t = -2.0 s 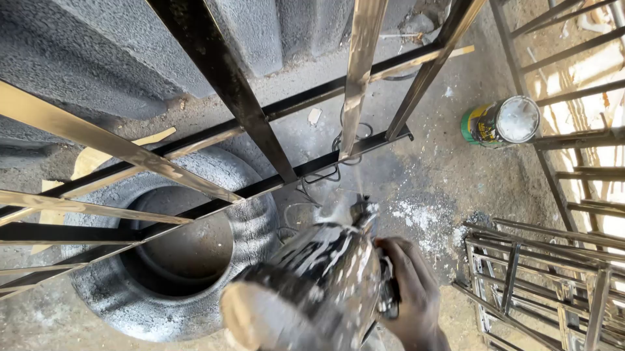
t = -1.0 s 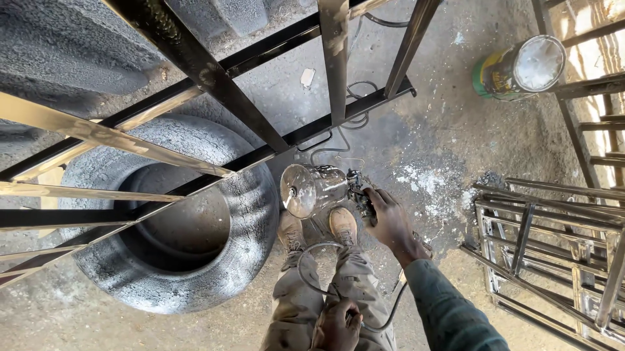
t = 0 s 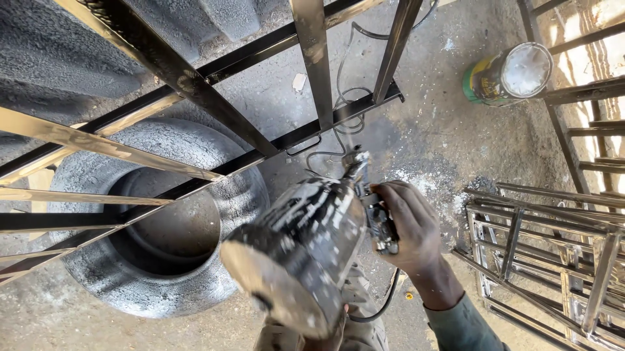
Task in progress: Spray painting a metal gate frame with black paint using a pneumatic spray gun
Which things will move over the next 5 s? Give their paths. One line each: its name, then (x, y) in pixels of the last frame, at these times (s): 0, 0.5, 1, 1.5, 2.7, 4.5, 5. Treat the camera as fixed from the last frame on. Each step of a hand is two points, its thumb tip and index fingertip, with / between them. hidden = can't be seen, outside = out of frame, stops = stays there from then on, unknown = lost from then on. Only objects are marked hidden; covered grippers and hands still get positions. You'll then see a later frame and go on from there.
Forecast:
metal spray gun with paint cup: (312, 239) (305, 208) (296, 206) (285, 196) (340, 157) outside outside
coiled gray air hose: (371, 316) (358, 324) (368, 328) outside (362, 301) (275, 191) (227, 197)
left hand: (347, 309)/(332, 299) (345, 313)/(340, 314) (331, 315)/(326, 316) (302, 325)/(298, 327) (351, 297)/(352, 289) unknown
right hand: (365, 212)/(372, 192) (355, 228)/(349, 197) (358, 233)/(349, 195) (348, 231)/(356, 184) (384, 191)/(383, 160) (465, 88)/outside (431, 110)/(461, 1)

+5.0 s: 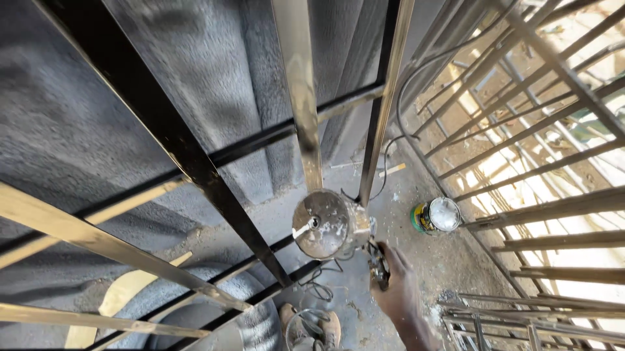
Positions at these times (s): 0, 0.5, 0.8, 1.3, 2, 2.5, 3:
metal spray gun with paint cup: (340, 230) (378, 197) (448, 189) (393, 232) (440, 199) (412, 210) (473, 202)
coiled gray air hose: (305, 317) (305, 318) outside outside outside outside outside
right hand: (378, 275)/(378, 242) (389, 255)/(390, 238) (401, 265)/(393, 248) (394, 302)/(386, 292) (426, 269)/(419, 258) (419, 276)/(409, 273) (430, 263)/(426, 256)

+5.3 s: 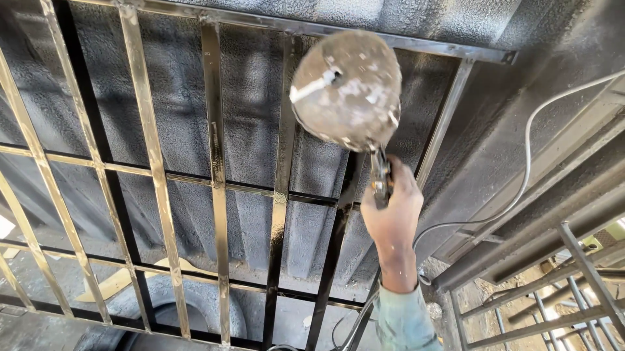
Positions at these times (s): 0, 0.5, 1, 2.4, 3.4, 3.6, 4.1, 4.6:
metal spray gun with paint cup: (356, 112) (353, 237) (521, 154) (449, 274) (367, 240) (311, 237) (267, 214) (252, 268)
coiled gray air hose: (356, 327) (277, 350) outside outside outside outside outside outside
right hand: (375, 190)/(383, 158) (363, 294)/(364, 278) (456, 218)/(455, 209) (414, 332)/(413, 326) (327, 303)/(326, 291) (273, 296)/(271, 290) (233, 272)/(233, 267) (228, 320)/(227, 315)

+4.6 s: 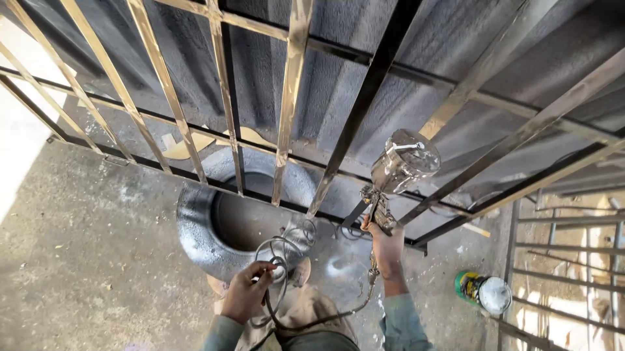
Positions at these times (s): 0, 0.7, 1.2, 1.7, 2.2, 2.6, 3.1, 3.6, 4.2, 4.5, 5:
metal spray gun with paint cup: (394, 175) (405, 207) (406, 212) (383, 204) (360, 218) (347, 229) (356, 222) (405, 251) (351, 240) (366, 247) (349, 244)
coiled gray air hose: (278, 297) (265, 302) (261, 310) (265, 319) (265, 329) (261, 330) (260, 325) (261, 317) (259, 332) (258, 332) (252, 337)
left hand: (270, 272)/(276, 271) (264, 266)/(270, 262) (261, 268)/(268, 265) (256, 271)/(262, 268) (264, 285)/(270, 282) (265, 291)/(269, 287) (262, 289)/(265, 287) (258, 288)/(263, 286) (266, 296)/(269, 292) (269, 296)/(274, 292) (264, 299)/(270, 295)
right hand: (366, 222)/(365, 217) (365, 244)/(364, 236) (367, 243)/(367, 237) (352, 236)/(352, 230) (336, 254)/(334, 250) (323, 260)/(325, 253) (330, 251)/(332, 247) (350, 261)/(352, 255) (321, 265)/(324, 262) (336, 267)/(337, 262) (321, 268)/(322, 263)

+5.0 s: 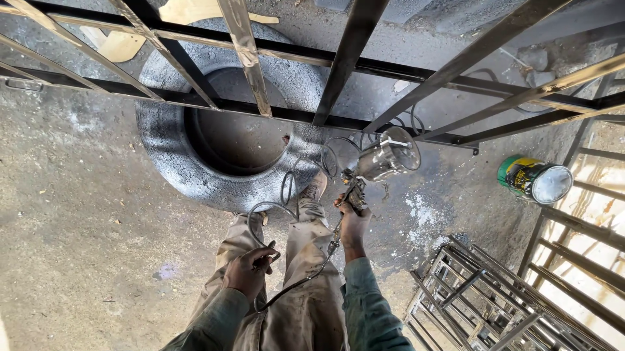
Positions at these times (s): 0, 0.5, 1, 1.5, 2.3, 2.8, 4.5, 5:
metal spray gun with paint cup: (376, 166) (410, 169) (432, 179) (517, 206) (484, 136) hidden hidden hidden
coiled gray air hose: (264, 305) (265, 301) (267, 301) (263, 299) (195, 311) (130, 315) (88, 192) hidden
left hand: (269, 259)/(276, 252) (265, 256)/(274, 250) (267, 256)/(273, 249) (258, 254)/(263, 246) (195, 263)/(205, 254) (158, 267)/(169, 248) (171, 152)/(182, 147) unknown
right hand: (339, 203)/(340, 195) (366, 197)/(366, 191) (376, 208)/(378, 200) (406, 211)/(441, 222) (347, 206)/(342, 193) (295, 211)/(270, 193) unknown

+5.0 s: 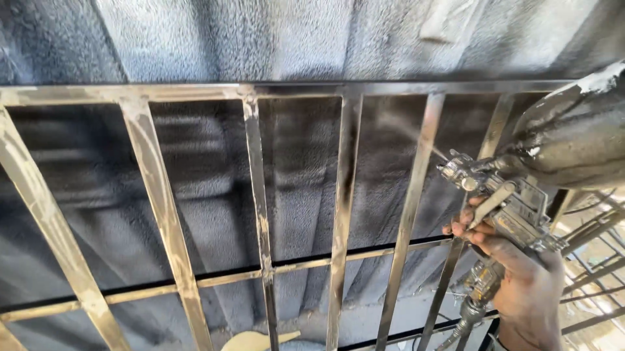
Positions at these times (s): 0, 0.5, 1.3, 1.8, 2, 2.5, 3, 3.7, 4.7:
metal spray gun with paint cup: (537, 166) (509, 254) (522, 229) (553, 234) (513, 256) (459, 322) (449, 332) (405, 343) (362, 298)
coiled gray air hose: (451, 339) outside outside outside outside outside outside outside outside
right hand: (482, 242)/(475, 237) (451, 335)/(448, 302) (461, 320)/(451, 292) (470, 316)/(462, 278) outside/(438, 317) outside outside outside outside

